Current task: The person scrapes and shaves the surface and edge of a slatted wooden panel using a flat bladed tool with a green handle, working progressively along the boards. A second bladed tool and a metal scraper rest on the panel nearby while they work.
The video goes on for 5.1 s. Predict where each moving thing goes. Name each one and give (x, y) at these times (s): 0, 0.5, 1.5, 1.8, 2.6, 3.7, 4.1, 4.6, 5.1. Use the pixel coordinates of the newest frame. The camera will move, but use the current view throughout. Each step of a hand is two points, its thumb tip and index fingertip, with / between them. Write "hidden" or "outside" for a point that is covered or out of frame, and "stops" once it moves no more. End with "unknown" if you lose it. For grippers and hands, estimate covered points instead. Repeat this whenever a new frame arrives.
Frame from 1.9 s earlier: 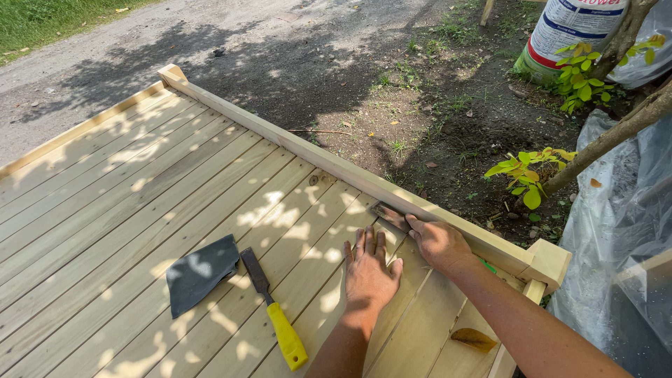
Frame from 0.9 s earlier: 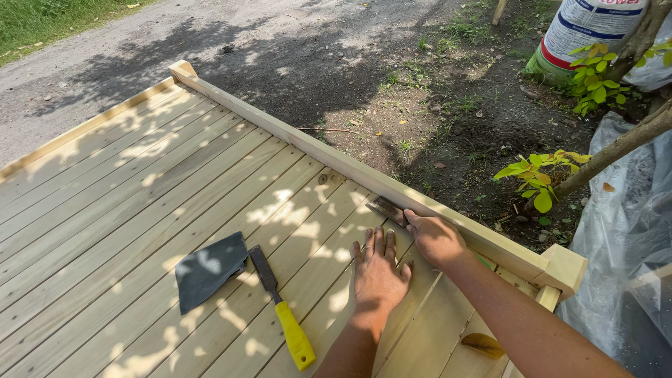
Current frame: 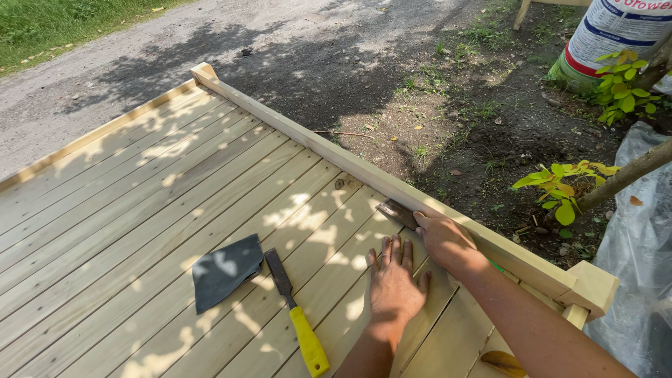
green-handled flat blade scraper: (412, 223) (406, 222) (406, 228) (398, 229) (385, 238) (386, 236) (396, 239) (429, 257) (443, 268)
left hand: (426, 271)/(404, 237) (427, 272)/(405, 238) (414, 270)/(389, 237) (401, 265)/(372, 236) (374, 262)/(346, 241) (367, 258)/(349, 237) (371, 261)/(352, 238) (425, 268)/(430, 249) (433, 275)/(442, 258)
right hand: (420, 230)/(417, 213) (414, 227)/(413, 212) (422, 255)/(423, 230) (414, 257)/(414, 230) (406, 274)/(403, 239) (406, 270)/(401, 237) (419, 265)/(415, 237) (454, 290)/(448, 256) (471, 305)/(463, 267)

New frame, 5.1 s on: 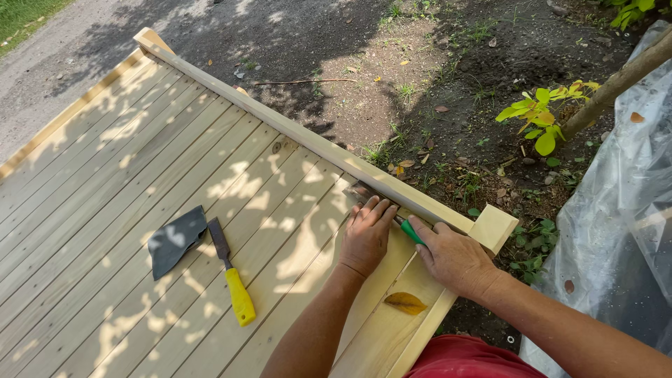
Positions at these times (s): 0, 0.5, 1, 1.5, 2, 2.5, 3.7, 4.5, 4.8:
green-handled flat blade scraper: (395, 217) (399, 222) (392, 216) (392, 218) (387, 215) (381, 209) (378, 212) (367, 212) (360, 213)
left hand: (387, 225)/(395, 207) (386, 224)/(397, 211) (385, 219)/(392, 206) (383, 217)/(389, 205) (380, 215)/(385, 205) (372, 215)/(379, 202) (368, 219)/(376, 203) (374, 214)/(372, 199) (366, 214)/(367, 200)
right hand: (418, 250)/(413, 215) (422, 254)/(418, 221) (415, 243)/(410, 216) (412, 244)/(409, 216) (407, 240)/(403, 213) (400, 233)/(397, 208) (394, 239)/(392, 211) (382, 233)/(382, 211) (368, 237)/(369, 217)

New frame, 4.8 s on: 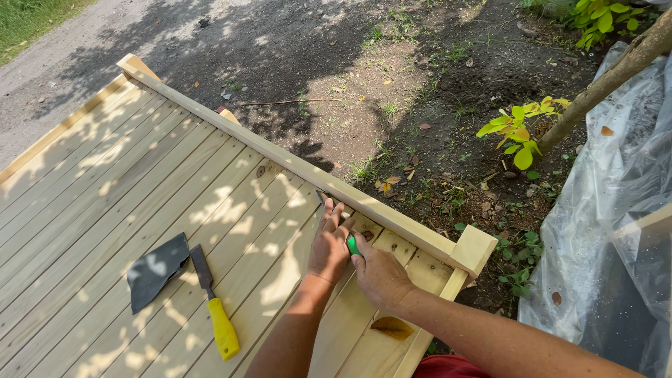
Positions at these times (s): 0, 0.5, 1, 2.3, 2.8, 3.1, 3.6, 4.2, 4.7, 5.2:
green-handled flat blade scraper: (346, 232) (350, 230) (352, 226) (408, 257) (406, 256) (403, 253) (397, 253) (397, 259) (377, 241) (406, 255)
left hand: (353, 233)/(354, 218) (354, 229)/(357, 221) (350, 231)/(359, 221) (406, 265)/(417, 253) (399, 260)/(411, 249) (397, 257)/(408, 248) (398, 253)/(405, 248) (397, 261)/(406, 255) (384, 240)/(386, 236) (417, 255)/(414, 258)
right hand: (355, 256)/(355, 236) (367, 251)/(361, 229) (368, 247)/(365, 225) (434, 285)/(427, 257) (427, 285)/(420, 255) (426, 280)/(417, 249) (418, 279)/(413, 252) (419, 286)/(414, 257) (398, 261)/(391, 238) (430, 276)/(421, 254)

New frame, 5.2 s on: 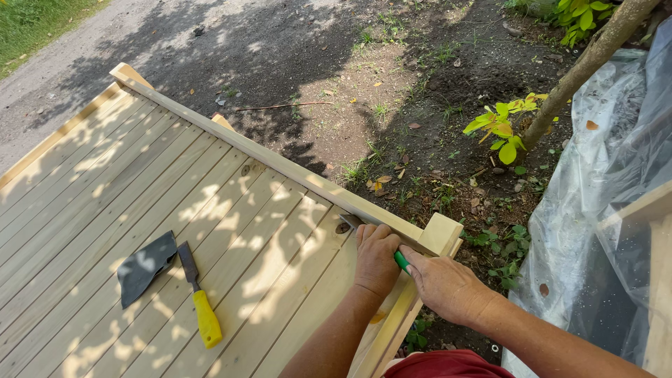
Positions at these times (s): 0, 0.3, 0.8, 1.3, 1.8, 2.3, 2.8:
green-handled flat blade scraper: (388, 248) (385, 247) (378, 246) (383, 248) (373, 248) stops
left hand: (400, 248)/(397, 250) (384, 254)/(386, 243) (357, 220)/(369, 238) (357, 224)/(369, 240) (348, 223)/(357, 235) (348, 225)/(359, 241) (351, 226)/(363, 242)
right hand: (410, 266)/(404, 246) (412, 274)/(405, 249) (402, 276)/(398, 244) (411, 279)/(403, 251) (398, 278)/(392, 250) (400, 283)/(391, 250) (405, 282)/(397, 251)

